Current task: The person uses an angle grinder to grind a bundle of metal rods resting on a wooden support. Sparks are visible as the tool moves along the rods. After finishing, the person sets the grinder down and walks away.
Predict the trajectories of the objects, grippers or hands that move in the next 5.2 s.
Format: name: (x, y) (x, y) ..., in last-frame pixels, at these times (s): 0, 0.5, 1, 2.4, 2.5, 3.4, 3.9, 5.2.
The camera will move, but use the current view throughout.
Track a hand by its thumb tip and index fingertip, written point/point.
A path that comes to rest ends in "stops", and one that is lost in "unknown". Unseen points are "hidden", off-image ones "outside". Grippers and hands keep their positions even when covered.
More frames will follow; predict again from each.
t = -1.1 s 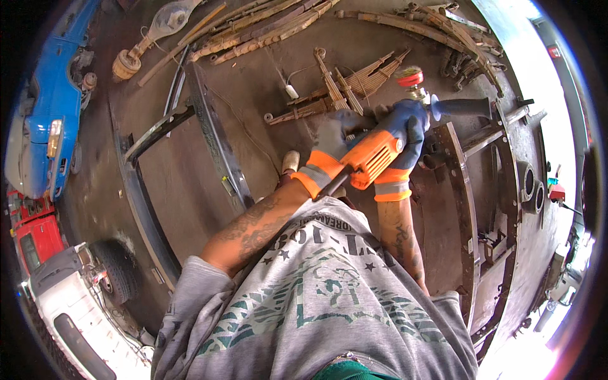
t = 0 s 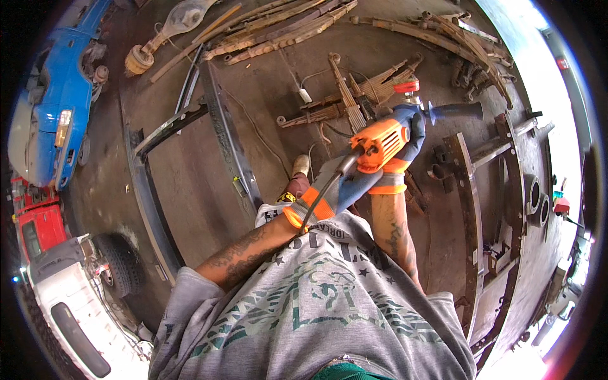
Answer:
orange and blue angle grinder: (394, 131) (420, 112) (488, 146) (391, 329) (392, 342) (334, 315) (366, 336) outside
orange and grey work glove: (328, 195) (324, 183) (433, 141) (376, 301) (383, 315) hidden hidden hidden
small black and green tool: (239, 186) (239, 186) (239, 186) (318, 165) (346, 173) hidden hidden hidden
left hand: (368, 172)/(369, 151) (352, 185)/(357, 157) (246, 218)/(240, 217) (311, 172)/(312, 166) (336, 178)/(337, 175) (453, 226)/(453, 212) (472, 284)/(472, 276) (463, 375)/(461, 374)
right hand: (409, 114)/(396, 111) (431, 98)/(417, 98) (470, 148)/(478, 147) (398, 337)/(401, 322) (399, 353)/(405, 341) (345, 311)/(339, 311) (374, 332)/(368, 332) outside

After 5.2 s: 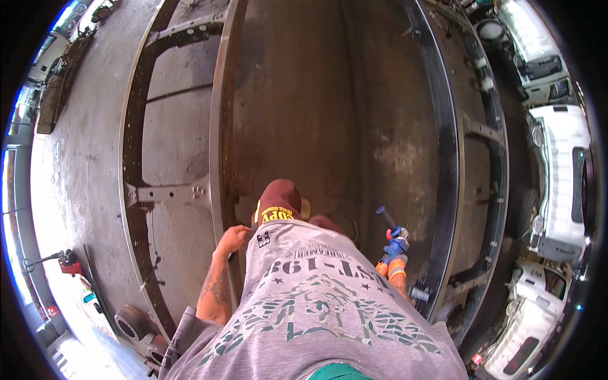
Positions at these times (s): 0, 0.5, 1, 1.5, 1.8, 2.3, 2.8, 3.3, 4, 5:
orange and blue angle grinder: (392, 250) (394, 134) (374, 38) outside outside outside outside outside hidden hidden
small black and green tool: hidden (228, 110) (242, 14) hidden hidden hidden outside outside outside outside
left hand: (245, 233)/(249, 234) (240, 94)/(242, 99) (253, 6)/(253, 10) outside outside outside outside outside outside outside
right hand: (388, 248)/(391, 251) (382, 133)/(391, 129) (367, 39)/(370, 35) outside outside outside outside outside unknown

